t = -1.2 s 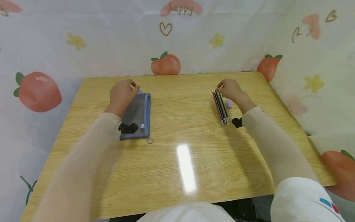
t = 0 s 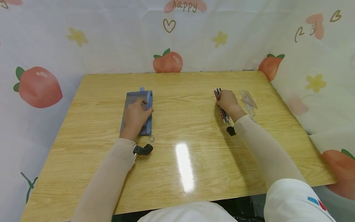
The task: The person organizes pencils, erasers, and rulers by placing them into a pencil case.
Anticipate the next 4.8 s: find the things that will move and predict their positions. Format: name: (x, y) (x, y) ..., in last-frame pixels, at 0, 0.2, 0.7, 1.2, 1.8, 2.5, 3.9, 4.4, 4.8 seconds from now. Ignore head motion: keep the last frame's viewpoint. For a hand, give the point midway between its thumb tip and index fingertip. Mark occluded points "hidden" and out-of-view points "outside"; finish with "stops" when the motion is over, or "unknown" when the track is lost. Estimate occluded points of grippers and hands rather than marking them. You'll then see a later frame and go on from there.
blue mesh pencil case: (138, 113) (139, 113) (140, 113) (143, 113) (144, 112) (147, 113) (153, 113) (157, 112) (159, 112)
red pencil: (219, 106) (219, 106) (217, 107) (216, 107) (210, 106) (203, 105) (181, 107) (179, 109) (177, 109)
left hand: (146, 105) (146, 105) (145, 104) (145, 103) (145, 103) (147, 103) (154, 103) (159, 103) (161, 102)
right hand: (217, 102) (216, 103) (214, 102) (213, 102) (208, 100) (202, 100) (179, 103) (177, 104) (175, 105)

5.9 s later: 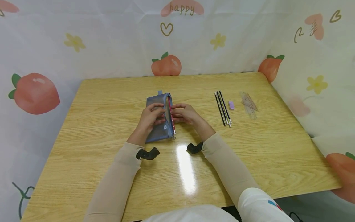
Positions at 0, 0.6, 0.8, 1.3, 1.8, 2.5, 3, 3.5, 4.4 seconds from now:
black pencil with white end: (220, 110) (220, 110) (220, 110) (220, 110) (219, 109) (218, 108) (217, 106) (217, 105) (206, 108)
right hand: (169, 109) (168, 110) (168, 110) (180, 104) (205, 98) (218, 106) (215, 105) (214, 100) (205, 103)

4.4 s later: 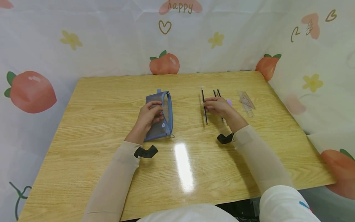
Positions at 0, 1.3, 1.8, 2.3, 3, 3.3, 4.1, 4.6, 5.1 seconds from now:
black pencil with white end: (205, 106) (185, 112) (179, 114) (175, 114) (170, 114) (170, 114) hidden hidden hidden
right hand: (203, 102) (182, 108) (175, 110) (171, 109) (168, 108) (167, 109) (180, 107) (211, 99) (218, 103)

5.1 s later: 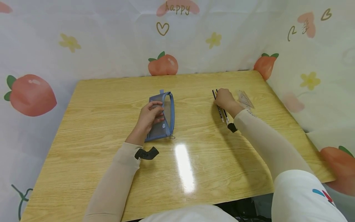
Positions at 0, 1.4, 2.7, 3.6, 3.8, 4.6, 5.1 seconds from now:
dark blue pencil: (218, 106) (210, 105) (195, 110) (184, 113) (183, 114) (177, 114) (173, 115)
right hand: (216, 103) (208, 101) (193, 106) (182, 109) (180, 110) (174, 110) (171, 109)

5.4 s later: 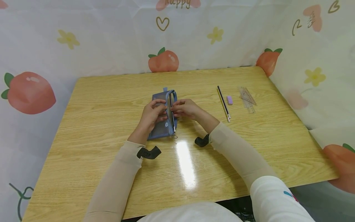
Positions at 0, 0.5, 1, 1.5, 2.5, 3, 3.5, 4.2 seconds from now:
yellow pencil: (222, 104) (222, 104) (222, 104) (222, 104) (221, 106) (219, 106) (211, 107) (201, 107)
right hand: (170, 107) (169, 107) (177, 102) (217, 90) (217, 101) (215, 100) (209, 98) (199, 100)

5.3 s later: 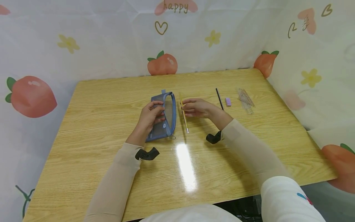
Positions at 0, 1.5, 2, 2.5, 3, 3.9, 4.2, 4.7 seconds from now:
yellow pencil: (184, 113) (170, 114) hidden hidden hidden hidden hidden hidden
black pencil with silver end: (221, 104) (221, 104) (221, 104) (221, 104) (221, 104) (218, 105) (212, 105) (202, 105)
right hand: (181, 105) (168, 106) (169, 105) (195, 99) (218, 98) (214, 99) (209, 98) (200, 100)

